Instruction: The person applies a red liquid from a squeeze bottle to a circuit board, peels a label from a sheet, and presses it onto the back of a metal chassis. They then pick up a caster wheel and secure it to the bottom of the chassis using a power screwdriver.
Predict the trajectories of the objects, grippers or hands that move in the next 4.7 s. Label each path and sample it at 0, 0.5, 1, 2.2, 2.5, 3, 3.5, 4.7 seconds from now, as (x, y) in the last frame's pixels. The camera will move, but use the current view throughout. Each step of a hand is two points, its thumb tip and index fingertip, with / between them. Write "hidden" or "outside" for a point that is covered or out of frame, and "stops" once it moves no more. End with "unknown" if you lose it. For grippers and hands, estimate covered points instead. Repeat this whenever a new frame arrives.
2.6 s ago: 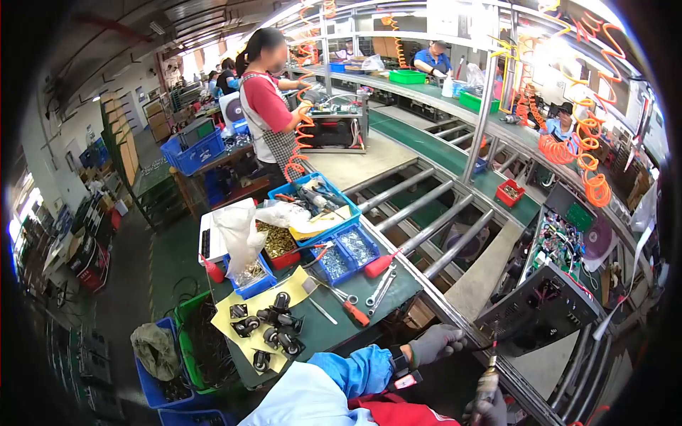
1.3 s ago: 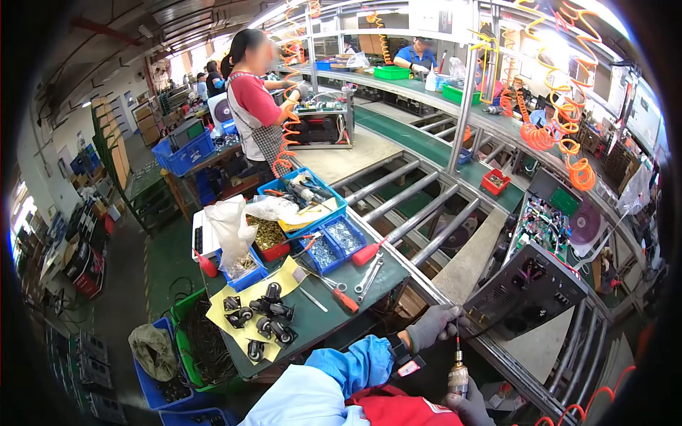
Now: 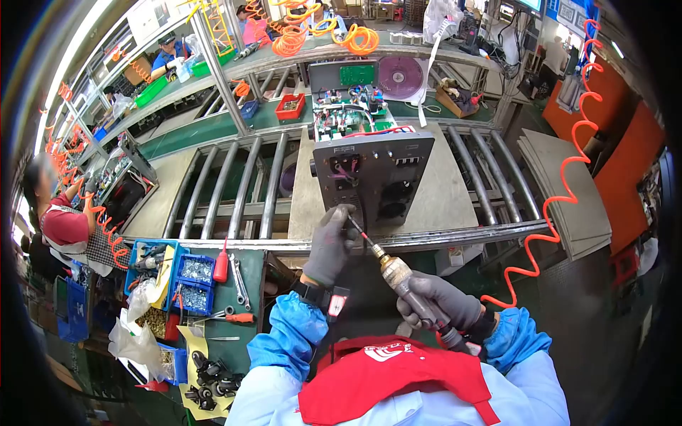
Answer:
pneumatic power screwdriver: (401, 279) (403, 253) (389, 238) (342, 243) (334, 305) (320, 318) (367, 291) (412, 248)
left hand: (341, 207)/(352, 208) (350, 175)/(342, 183) (350, 174)/(346, 179) (346, 201)/(343, 196) (304, 237)/(313, 237) (289, 245)/(301, 243) (317, 228)/(329, 227) (347, 179)/(349, 179)
right hand: (411, 282)/(395, 286) (401, 263)/(393, 251) (389, 239)/(383, 246) (357, 247)/(351, 256) (358, 299)/(358, 305) (355, 323)/(349, 304) (374, 314)/(371, 292) (414, 264)/(402, 253)

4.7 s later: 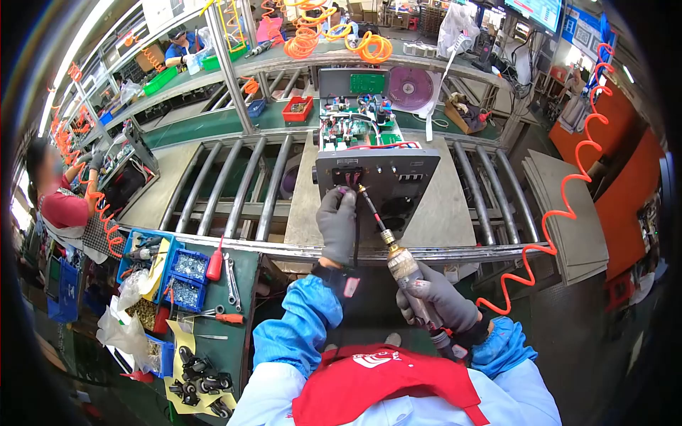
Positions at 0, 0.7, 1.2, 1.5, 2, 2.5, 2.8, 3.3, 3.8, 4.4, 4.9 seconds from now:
pneumatic power screwdriver: (407, 273) (378, 255) (344, 250) (326, 250) (413, 288) (569, 252) (574, 237) stops
metal chassis with circuit boards: (369, 158) (369, 158) (369, 158) (369, 158) (369, 158) (390, 151) (410, 144) (440, 161) (446, 181) (435, 186) (430, 184)
left hand: (348, 192)/(350, 192) (350, 193)/(331, 187) (345, 186)/(320, 174) (344, 185)/(322, 173) (341, 189)/(323, 171) (336, 178)/(329, 174) (377, 165)/(351, 161) (496, 208)/(490, 192) (377, 175)/(374, 163) (362, 193)/(363, 197) (369, 183)/(365, 188)
right hand: (407, 285)/(397, 272) (383, 265)/(375, 263) (363, 252)/(351, 263) (346, 252)/(338, 262) (392, 310)/(402, 282) (559, 252)/(564, 245) (567, 242)/(570, 239) (455, 255)/(447, 255) (469, 241)/(477, 243) (485, 248)/(489, 252) (505, 204)/(504, 211)

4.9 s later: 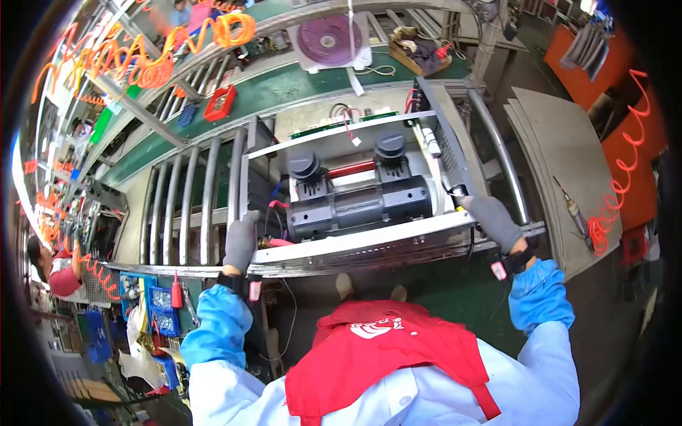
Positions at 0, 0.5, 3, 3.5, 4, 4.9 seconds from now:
pneumatic power screwdriver: (576, 217) (576, 217) (576, 217) (576, 217) (571, 211) (358, 398)
metal chassis with circuit boards: (357, 181) (365, 195) (392, 190) stops
left hand: (255, 219)/(259, 219) (268, 243)/(266, 238) (142, 321)/(142, 316) (373, 328)/(381, 333) (397, 346)/(403, 344) (275, 367)/(287, 369)
right hand: (467, 206)/(468, 211) (478, 191)/(470, 201) (431, 329)/(441, 316) (560, 217)/(567, 212) (571, 214)/(574, 207) (357, 424)/(354, 382)

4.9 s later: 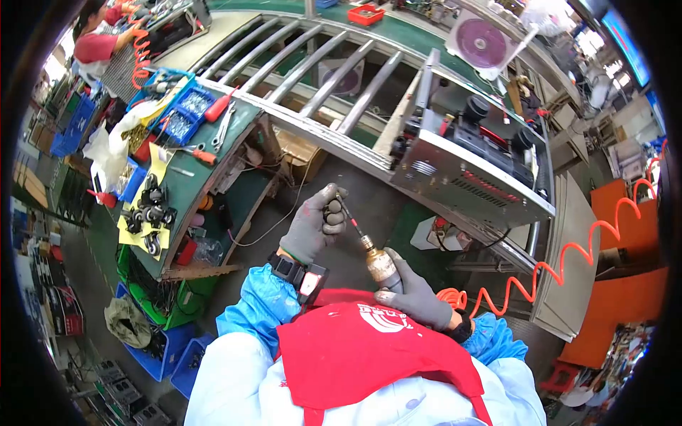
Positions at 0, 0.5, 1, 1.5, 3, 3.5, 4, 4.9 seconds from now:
pneumatic power screwdriver: (384, 271) (267, 244) (241, 225) (255, 229) (537, 301) (546, 275) (554, 271) (554, 269)
black caster wheel: (151, 244) (151, 244) (151, 244) (153, 245) (523, 234) (534, 218) (536, 216) (531, 212)
left hand: (330, 185)/(341, 194) (253, 177)/(267, 183) (157, 235)/(162, 235) (154, 251)/(147, 251) (527, 248)/(522, 242) (539, 225)/(533, 225) (541, 225)/(535, 222) (536, 223)/(530, 218)
right hand: (378, 295)/(389, 250) (312, 257)/(299, 260) (273, 246)/(281, 220) (284, 246)/(290, 225) (507, 302)/(508, 281) (520, 274)/(519, 259) (531, 273)/(524, 262) (529, 267)/(523, 261)

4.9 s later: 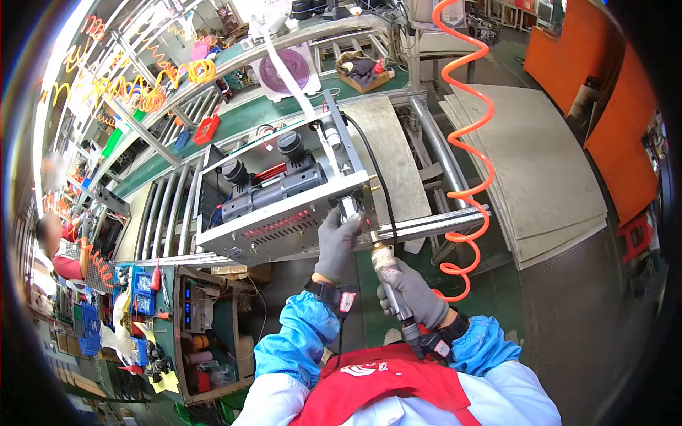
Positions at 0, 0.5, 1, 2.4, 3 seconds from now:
pneumatic power screwdriver: (388, 271) (397, 289) (383, 331) (361, 282) (354, 276)
left hand: (359, 215)/(356, 212) (332, 254)/(333, 242) (309, 267)/(328, 271) (352, 259)/(367, 270) (347, 254)/(361, 265)
right hand: (384, 274)/(379, 268) (392, 304)/(390, 286) (381, 354)/(377, 322) (352, 282)/(355, 266) (344, 278)/(348, 270)

